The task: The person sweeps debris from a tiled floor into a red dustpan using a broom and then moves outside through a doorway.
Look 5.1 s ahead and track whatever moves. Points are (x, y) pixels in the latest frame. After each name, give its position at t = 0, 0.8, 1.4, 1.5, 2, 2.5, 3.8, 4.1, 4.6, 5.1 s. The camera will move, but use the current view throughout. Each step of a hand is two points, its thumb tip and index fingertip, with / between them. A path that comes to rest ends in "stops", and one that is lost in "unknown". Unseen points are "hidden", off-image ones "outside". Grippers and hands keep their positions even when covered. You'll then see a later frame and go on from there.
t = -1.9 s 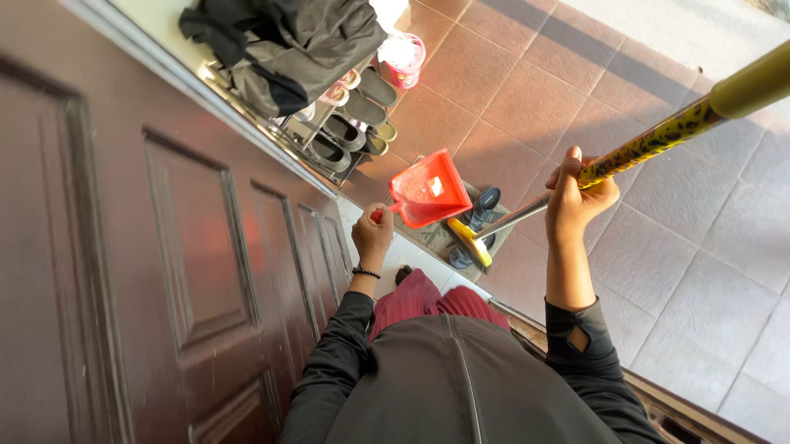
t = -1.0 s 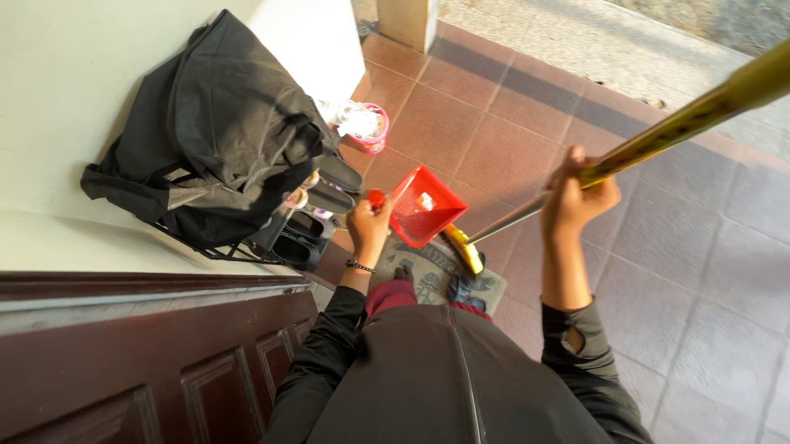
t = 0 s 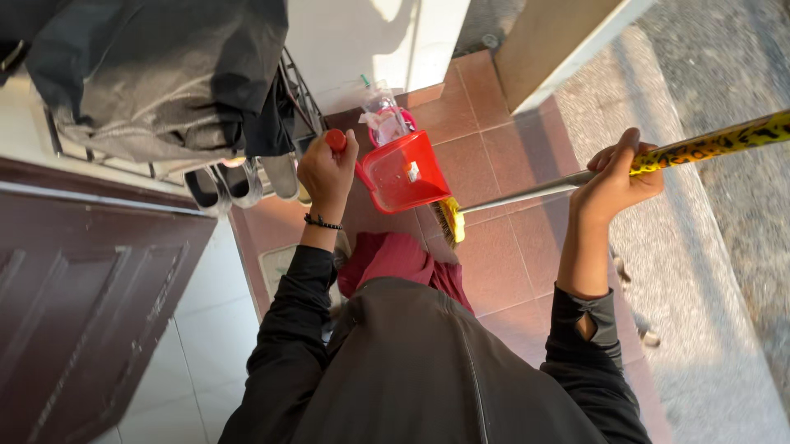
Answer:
red long-handled dustpan: (400, 171) (405, 140) (436, 89) (438, 89) (408, 102) (412, 102) (448, 69) (449, 69) (454, 68) (427, 85)
yellow broom with leopard-print handle: (575, 181) (588, 46) outside outside outside outside outside outside outside outside
left hand: (349, 129)/(338, 139) (367, 117)/(349, 109) (478, 64)/(478, 37) (500, 61)/(503, 35) (551, 62)/(557, 49) (563, 40)/(569, 23) (523, 24)/(528, 0) (512, 24)/outside (519, 18)/outside (538, 33)/(543, 7)
right hand: (633, 127)/(623, 155) outside/(601, 24) outside outside outside outside outside outside outside (480, 63)/(467, 69)

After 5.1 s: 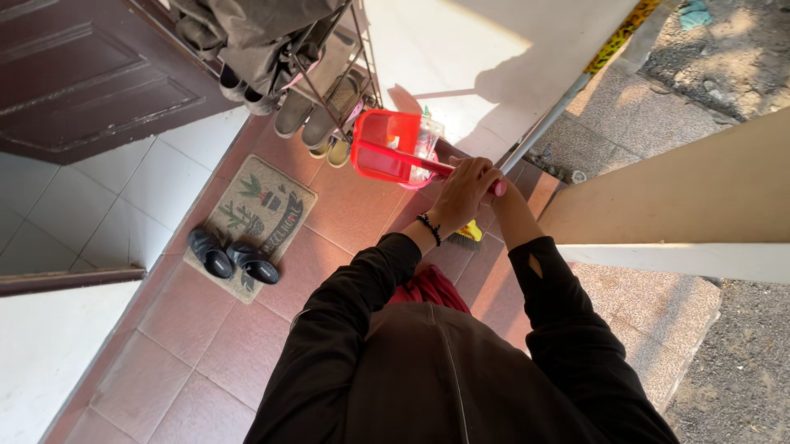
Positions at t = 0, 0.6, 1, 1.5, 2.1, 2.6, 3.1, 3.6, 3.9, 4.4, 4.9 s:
red long-handled dustpan: (386, 147) (376, 147) (372, 136) (371, 131) (393, 131) (389, 126) (384, 119) (387, 127) (392, 123) (389, 124) (383, 126)
left hand: (486, 191)/(499, 175) (424, 191)/(419, 171) (390, 176)/(394, 157) (425, 170)/(428, 164) (461, 163)/(461, 159) (456, 158)/(457, 152) (453, 150)/(455, 141) (455, 147)/(456, 141) (460, 155)/(462, 152) stops
right hand: (459, 174)/(451, 169) (425, 174)/(423, 181) (431, 178)/(426, 181) (537, 162)/(522, 155) (598, 173)/(601, 163) (589, 162)/(594, 151) (589, 151)/(594, 141) (588, 146)/(594, 136) (594, 172)/(599, 156) (594, 165)/(605, 149) (597, 168)/(606, 153)

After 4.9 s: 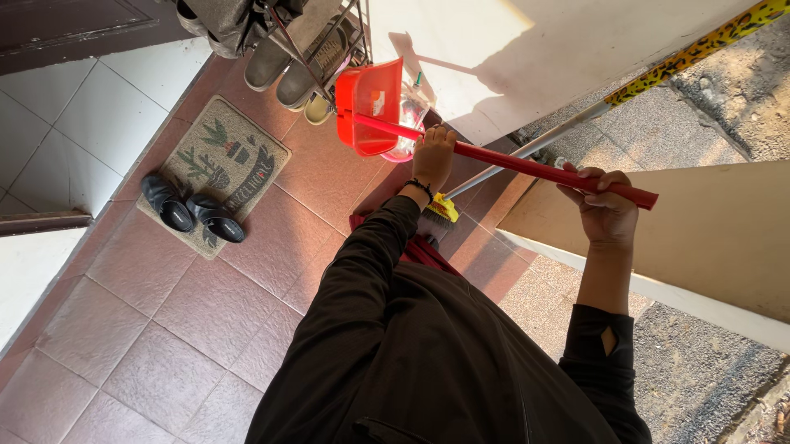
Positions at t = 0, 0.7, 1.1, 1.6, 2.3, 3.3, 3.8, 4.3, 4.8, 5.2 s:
red long-handled dustpan: (369, 109) (374, 106) (377, 107) (368, 107) (376, 117) (368, 101) (380, 91) (370, 120) (317, 214) (229, 298)
left hand: (448, 146)/(450, 139) (455, 143)/(457, 137) (453, 142)/(455, 135) (453, 137)/(456, 130) (436, 132)/(441, 124) (445, 106)/(455, 95) (440, 100)/(448, 93) (424, 120)/(427, 109) (350, 192)/(343, 182) (255, 259)/(246, 251)
right hand: (589, 199)/(602, 186) (588, 202)/(606, 191) (582, 198)/(603, 189) (587, 193)/(607, 184) (594, 168)/(610, 159) (687, 179)/(704, 171) (683, 169)/(704, 160) (667, 150)/(690, 139) (395, 182)/(398, 168) (214, 279)/(199, 270)

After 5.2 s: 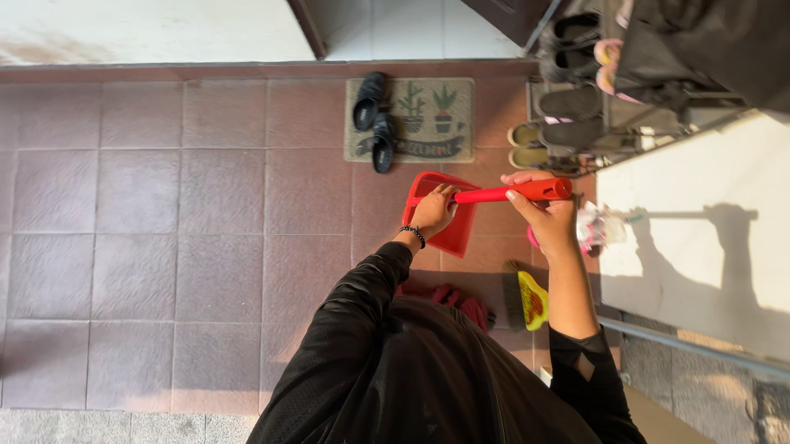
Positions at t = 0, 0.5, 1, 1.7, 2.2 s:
red long-handled dustpan: (443, 210) (323, 160) (305, 81) outside outside
left hand: (456, 203)/(457, 192) (348, 157)/(345, 143) (323, 87)/(318, 72) outside outside
right hand: (511, 196)/(518, 182) (353, 132)/(353, 118) (321, 35)/(321, 22) outside outside

